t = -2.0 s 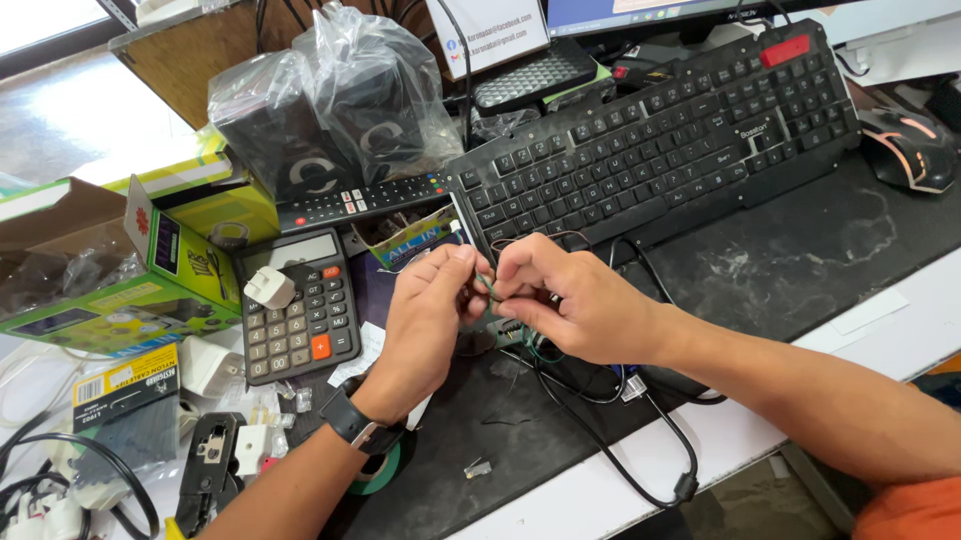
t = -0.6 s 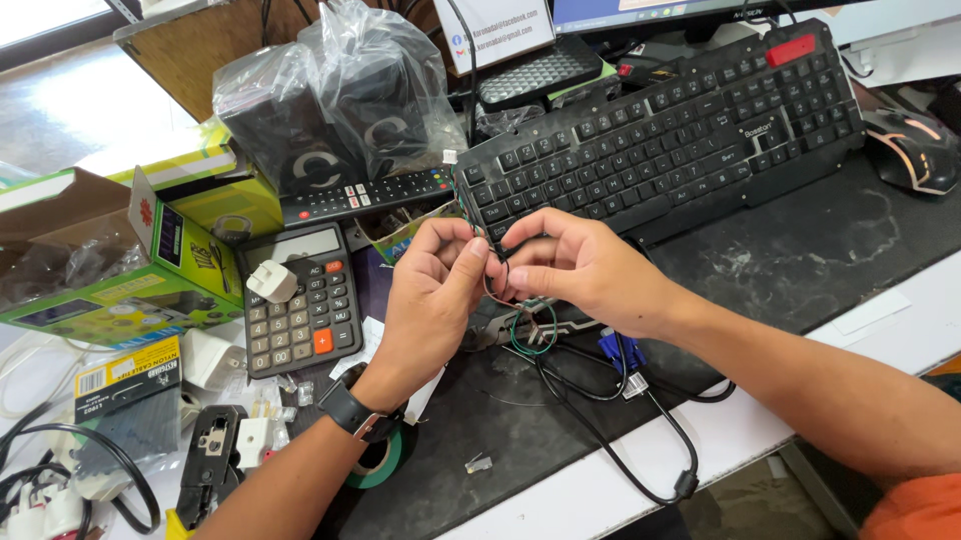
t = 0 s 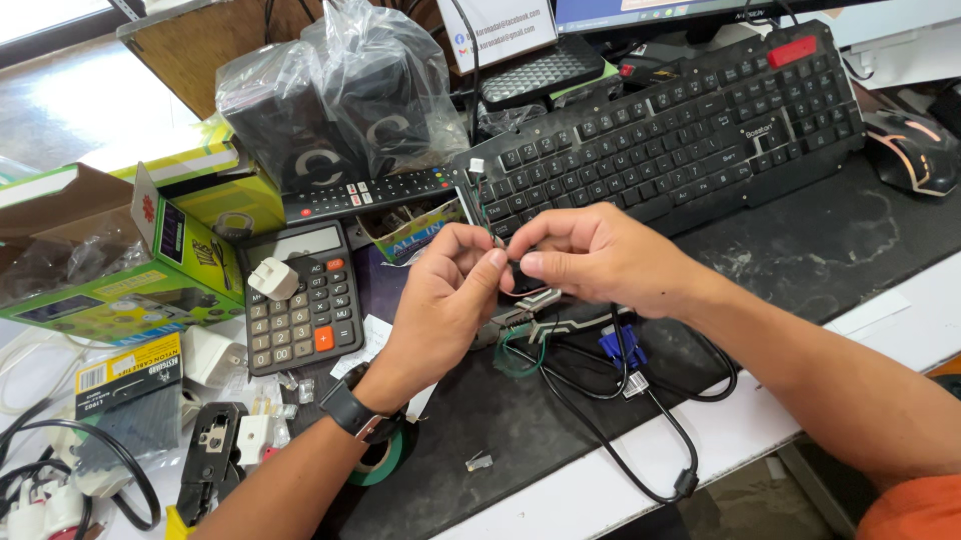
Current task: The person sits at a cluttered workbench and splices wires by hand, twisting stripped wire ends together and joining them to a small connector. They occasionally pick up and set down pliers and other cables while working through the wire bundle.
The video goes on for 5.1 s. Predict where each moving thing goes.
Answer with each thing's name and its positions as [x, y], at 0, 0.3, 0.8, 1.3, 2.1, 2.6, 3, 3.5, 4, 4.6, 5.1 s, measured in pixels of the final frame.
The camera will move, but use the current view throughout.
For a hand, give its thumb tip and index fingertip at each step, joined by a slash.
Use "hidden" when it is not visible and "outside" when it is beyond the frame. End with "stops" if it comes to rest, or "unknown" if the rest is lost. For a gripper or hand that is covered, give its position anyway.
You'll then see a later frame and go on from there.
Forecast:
thin multicolored wire bundle with white connector: [505, 261] [509, 255] [530, 281] [520, 276] [552, 251] [539, 259] [539, 255] [543, 239] [552, 226] [568, 231] [501, 284]
left hand: [497, 253]/[496, 251] [502, 266]/[503, 264] [533, 304]/[521, 269] [523, 290]/[502, 257] [535, 296]/[562, 277] [516, 266]/[530, 272] [488, 253]/[505, 265] [510, 280]/[533, 314] [520, 294]/[539, 340] [506, 274]/[523, 297] [476, 237]/[494, 265]
right hand: [537, 259]/[519, 257] [546, 247]/[531, 249] [535, 263]/[528, 276] [529, 276]/[537, 274] [552, 215]/[557, 203] [543, 229]/[540, 208] [542, 237]/[536, 214] [565, 194]/[560, 176] [578, 165]/[581, 147] [578, 172]/[576, 143] [515, 300]/[516, 266]

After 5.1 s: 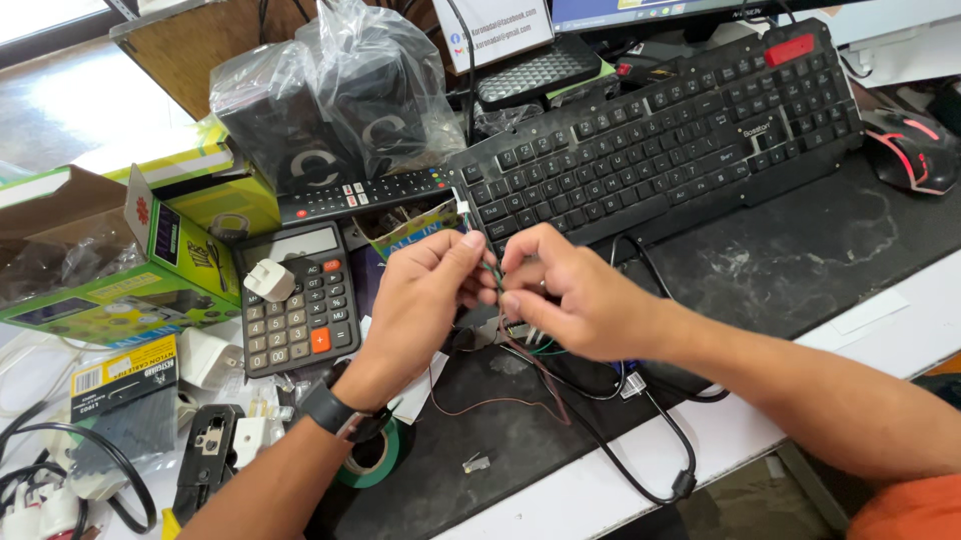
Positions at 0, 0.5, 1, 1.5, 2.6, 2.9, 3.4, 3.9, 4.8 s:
thin multicolored wire bundle with white connector: [499, 285] [491, 288] [504, 281] [504, 275] [493, 263] [505, 265] [516, 262] [520, 262] [541, 273]
left hand: [473, 237]/[491, 266] [424, 221]/[448, 236] [499, 254]/[513, 244] [493, 256]/[495, 265] [476, 241]/[483, 241] [500, 263]/[497, 251] [506, 270]/[501, 240] [505, 272]/[496, 265] [539, 304]/[539, 289]
right hand: [513, 301]/[514, 266] [509, 297]/[510, 269] [523, 266]/[523, 236] [516, 270]/[517, 252] [516, 287]/[507, 279] [524, 265]/[515, 255] [534, 257]/[518, 250] [528, 249]/[527, 257] [531, 243]/[534, 227]

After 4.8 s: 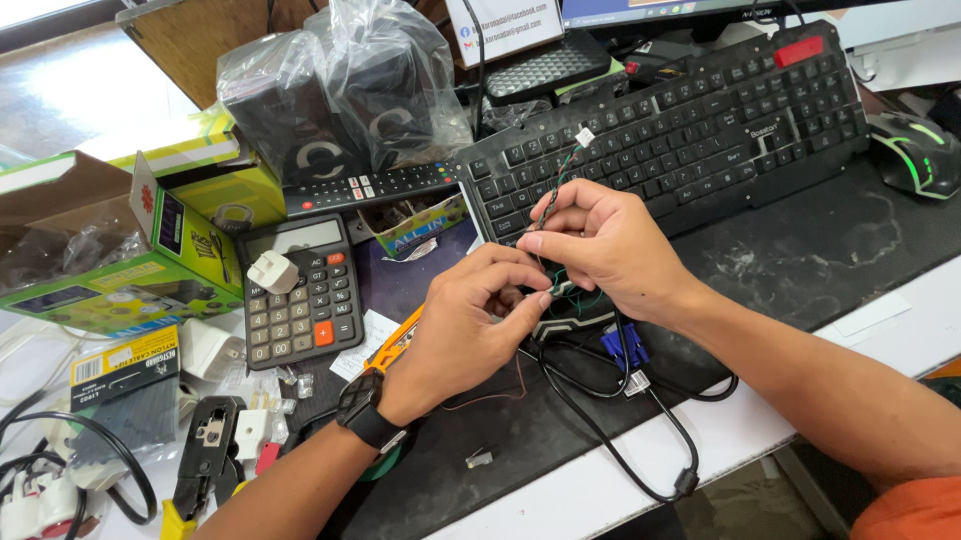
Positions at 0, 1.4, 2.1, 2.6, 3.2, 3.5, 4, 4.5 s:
thin multicolored wire bundle with white connector: [545, 270] [502, 258] [504, 250] [499, 266] [493, 250] [511, 261] [524, 266] [515, 260]
left hand: [543, 301]/[543, 286] [484, 235]/[489, 243] [485, 242]/[488, 246] [479, 234]/[480, 237] [472, 233]/[476, 229] [504, 253]/[502, 241] [525, 284]/[517, 242] [524, 265]/[502, 245]
right hand: [535, 239]/[539, 223] [520, 272]/[522, 268] [530, 246]/[531, 241] [532, 286]/[499, 270] [543, 234]/[538, 189] [547, 223]/[554, 203] [531, 252]/[530, 260] [528, 256]/[520, 253]

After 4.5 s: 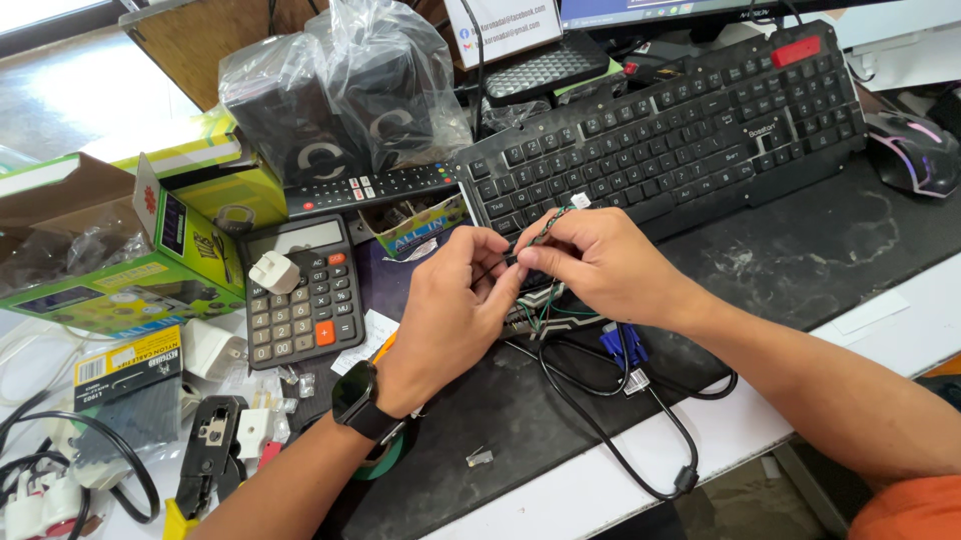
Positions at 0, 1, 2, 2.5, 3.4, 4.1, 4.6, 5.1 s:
thin multicolored wire bundle with white connector: [515, 260] [530, 261] [517, 262] [502, 269] [502, 261] [498, 260] [493, 256] [477, 251]
left hand: [524, 264]/[502, 245] [552, 340]/[559, 321] [533, 268]/[513, 261] [469, 228]/[491, 257] [485, 234]/[476, 229] [472, 239]/[465, 223] [455, 231]/[450, 218] [454, 229]/[447, 218]
right hand: [528, 256]/[520, 253] [535, 238]/[534, 238] [534, 283]/[527, 230] [520, 282]/[515, 268] [523, 278]/[522, 262] [531, 256]/[542, 220] [586, 209]/[560, 199] [571, 209]/[571, 171]

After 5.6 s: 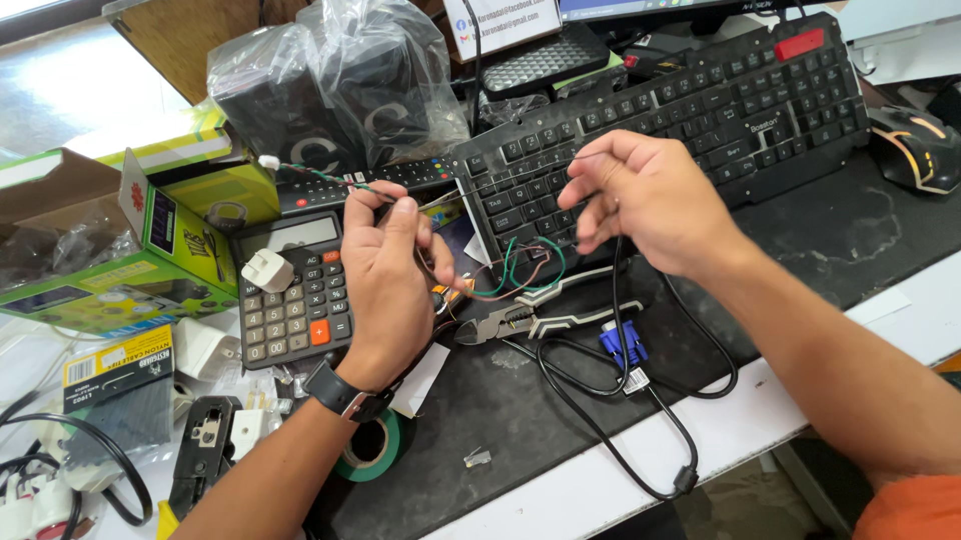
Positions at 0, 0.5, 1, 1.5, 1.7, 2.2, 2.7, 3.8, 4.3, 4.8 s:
thin multicolored wire bundle with white connector: [444, 225] [469, 239] [498, 253] [512, 259] [523, 259] [533, 261] [530, 246] [502, 275] [498, 265] [515, 270]
left hand: [404, 204]/[404, 198] [453, 218]/[455, 214] [495, 246]/[481, 240] [513, 267]/[505, 247] [517, 276]/[512, 248] [504, 293]/[519, 244] [527, 269]/[516, 259] [482, 235]/[486, 239] [450, 212]/[475, 223] [507, 247]/[515, 260]
right hand: [588, 160]/[575, 175] [587, 168]/[580, 156] [582, 186]/[550, 167] [568, 195]/[575, 175] [541, 235]/[526, 219] [527, 247]/[529, 268] [539, 224]/[544, 235] [520, 304]/[510, 296] [534, 268]/[517, 264] [524, 267]/[523, 238]

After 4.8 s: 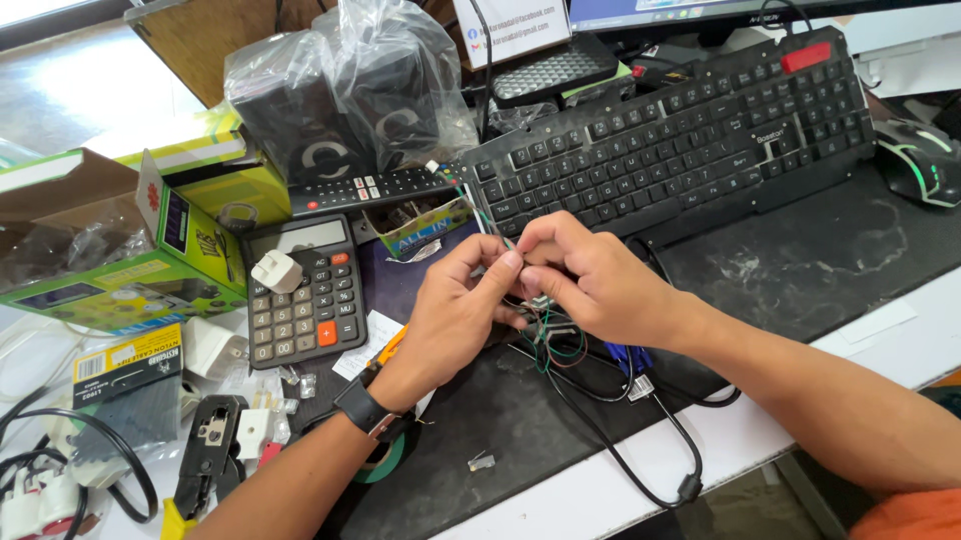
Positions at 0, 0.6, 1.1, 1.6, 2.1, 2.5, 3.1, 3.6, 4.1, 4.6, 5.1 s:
thin multicolored wire bundle with white connector: [521, 276] [511, 276] [511, 264] [504, 286] [504, 280] [510, 278] [509, 269] [530, 272] [536, 260] [548, 263] [577, 242]
left hand: [514, 253]/[521, 266] [488, 253]/[492, 264] [493, 257]/[496, 267] [471, 260]/[474, 265] [473, 260]/[472, 254] [499, 273]/[494, 252] [511, 284]/[509, 247] [518, 288]/[522, 265] [520, 284]/[514, 247] [528, 282]/[538, 277] [552, 326]/[552, 283]
right hand: [530, 273]/[529, 244] [534, 292]/[527, 276] [547, 272]/[543, 258] [517, 345]/[504, 323] [514, 333]/[514, 322] [519, 272]/[520, 250] [523, 272]/[520, 265] [546, 264]/[540, 262] [541, 273]/[525, 264] [562, 232]/[557, 251] [601, 195]/[584, 200]

